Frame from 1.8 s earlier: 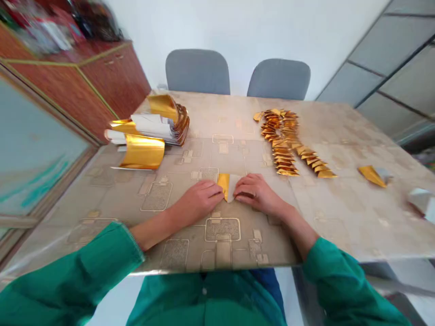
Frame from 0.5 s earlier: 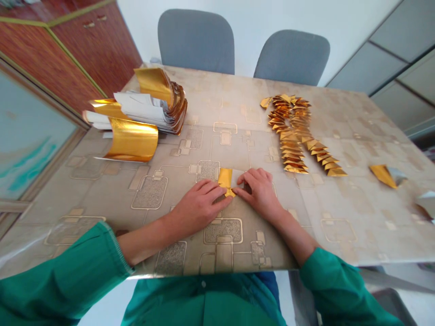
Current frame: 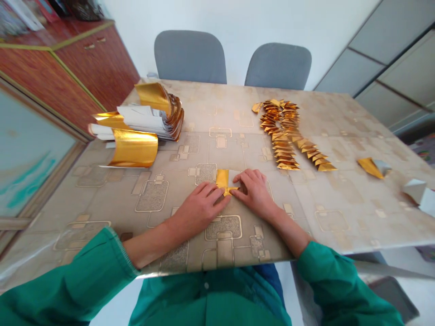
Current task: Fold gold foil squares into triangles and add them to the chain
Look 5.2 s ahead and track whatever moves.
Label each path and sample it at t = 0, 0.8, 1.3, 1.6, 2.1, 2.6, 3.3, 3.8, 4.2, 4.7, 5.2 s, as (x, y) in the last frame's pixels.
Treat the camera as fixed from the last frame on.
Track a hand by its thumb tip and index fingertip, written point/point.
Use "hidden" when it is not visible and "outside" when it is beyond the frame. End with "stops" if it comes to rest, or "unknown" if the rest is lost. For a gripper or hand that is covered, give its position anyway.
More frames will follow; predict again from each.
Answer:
left hand: (222, 206)/(229, 198) (221, 193)/(221, 193) (217, 188)/(220, 189) (222, 190)/(225, 188) (226, 193)/(228, 191) (231, 196)/(225, 192) (230, 196)/(225, 192) (230, 196)/(225, 192) (230, 196)/(227, 191) (235, 195)/(235, 194) (231, 203)/(230, 200)
right hand: (232, 188)/(234, 184) (235, 192)/(233, 185) (240, 191)/(232, 189) (235, 198)/(232, 198) (236, 197)/(236, 199) (234, 193)/(237, 193) (235, 191)/(237, 192) (238, 188)/(239, 188) stops

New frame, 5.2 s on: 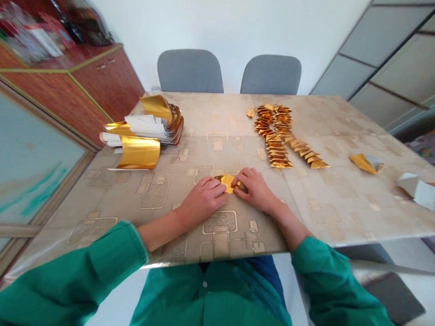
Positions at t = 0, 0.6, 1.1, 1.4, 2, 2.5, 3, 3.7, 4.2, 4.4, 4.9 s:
left hand: (227, 199)/(226, 197) (223, 189)/(225, 187) (225, 185)/(223, 186) (223, 188)/(220, 190) (218, 209)/(223, 199) stops
right hand: (236, 189)/(234, 187) (229, 190)/(229, 184) (233, 183)/(229, 182) (232, 196)/(227, 186) (229, 196)/(226, 196) (226, 191)/(231, 192) (225, 190)/(231, 192) (227, 189)/(233, 186) (228, 188)/(234, 184) (232, 187)/(235, 183) (234, 184)/(233, 179)

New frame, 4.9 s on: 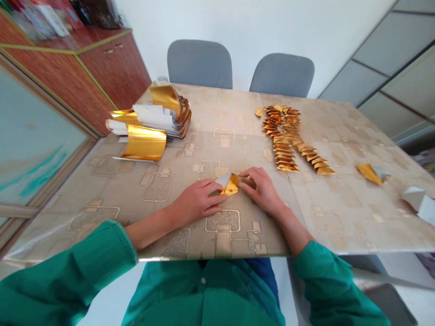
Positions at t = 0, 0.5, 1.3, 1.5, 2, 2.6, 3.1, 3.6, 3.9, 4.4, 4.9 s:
folded gold foil piece: (230, 184) (226, 183) (224, 183) (224, 182) (225, 180) stops
left hand: (222, 207)/(227, 199) (219, 191)/(223, 189) (219, 188)/(220, 188) (219, 188)/(220, 188) (217, 185)/(219, 184) (215, 180)/(217, 176) (215, 180)/(214, 179) (220, 183)/(225, 184) (220, 183)/(229, 182) (222, 187)/(225, 182) (221, 183)/(223, 181)
right hand: (240, 183)/(238, 179) (234, 193)/(230, 189) (231, 187)/(230, 187) (231, 188)/(229, 188) (234, 184)/(232, 186) (231, 179)/(232, 178) (232, 179)/(230, 181) (234, 178)/(232, 180) (228, 176)/(227, 176) (238, 180)/(235, 180) (232, 181)/(231, 181)

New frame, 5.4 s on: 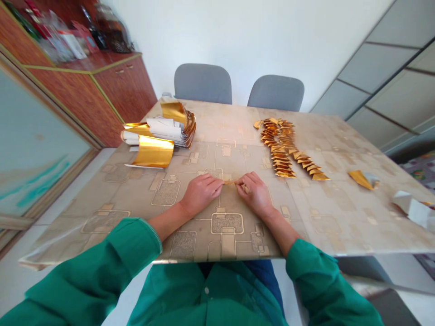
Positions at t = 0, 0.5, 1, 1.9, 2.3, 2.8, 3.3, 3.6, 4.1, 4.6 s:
folded gold foil piece: (229, 183) (228, 187) (230, 192) (232, 195) (231, 195) (234, 195) (233, 194) (232, 194) (228, 182) (231, 183)
left hand: (220, 184)/(222, 185) (221, 186)/(226, 187) (225, 190)/(229, 190) (228, 194)/(228, 193) (225, 195)/(228, 192) (224, 196)/(229, 191) (228, 197)/(228, 192) (226, 193)/(225, 190) (227, 183)/(224, 188) (224, 182)/(227, 184)
right hand: (239, 184)/(237, 189) (237, 185)/(235, 187) (233, 185)/(234, 191) (236, 193)/(235, 193) (235, 197)/(233, 190) (241, 197)/(239, 190) (240, 190)/(245, 192) (240, 191)/(244, 193) (227, 185)/(227, 187) (236, 183)/(234, 184)

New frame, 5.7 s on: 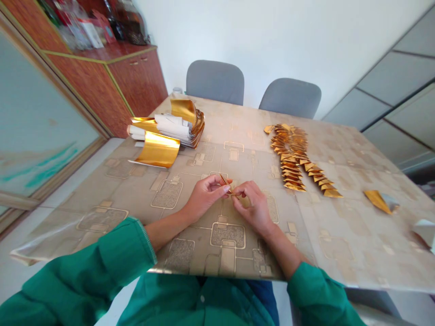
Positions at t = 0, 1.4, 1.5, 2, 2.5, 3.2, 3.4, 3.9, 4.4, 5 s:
left hand: (231, 186)/(227, 189) (227, 195)/(232, 184) (228, 195)/(231, 184) (227, 194)/(228, 186) (227, 193)/(227, 191) (228, 193)/(228, 192) (228, 194)/(228, 192) (225, 196)/(228, 193) (224, 193)/(227, 191) (223, 193)/(225, 192)
right hand: (235, 196)/(234, 198) (233, 194)/(230, 184) (233, 193)/(230, 185) (236, 192)/(231, 186) (236, 194)/(234, 186) (236, 194)/(232, 187) (237, 193)/(233, 191) stops

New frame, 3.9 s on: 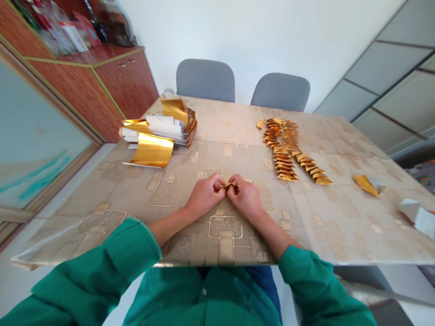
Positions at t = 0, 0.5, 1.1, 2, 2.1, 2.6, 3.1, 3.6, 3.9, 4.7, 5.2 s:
folded gold foil piece: (226, 186) (225, 185) (225, 186) (229, 185) (227, 185) (230, 184) (289, 184) (289, 182) (288, 180) (290, 181) (284, 172)
left hand: (221, 191)/(224, 187) (219, 188)/(222, 186) (218, 188)/(221, 187) (220, 188)/(224, 182) (218, 187)/(223, 184) (223, 182)/(224, 179) (221, 185)/(223, 180) (220, 185)/(223, 182) (220, 186)/(224, 185) (219, 188)/(225, 188) (176, 161)/(184, 156)
right hand: (232, 187)/(229, 184) (231, 185)/(230, 187) (232, 185)/(230, 187) (239, 183)/(236, 182) (236, 184)/(233, 183) (240, 180)/(236, 181) (300, 187)/(298, 188) (300, 183)/(298, 184) (298, 183)/(297, 181) (295, 182)/(299, 182) (281, 174)/(281, 177)

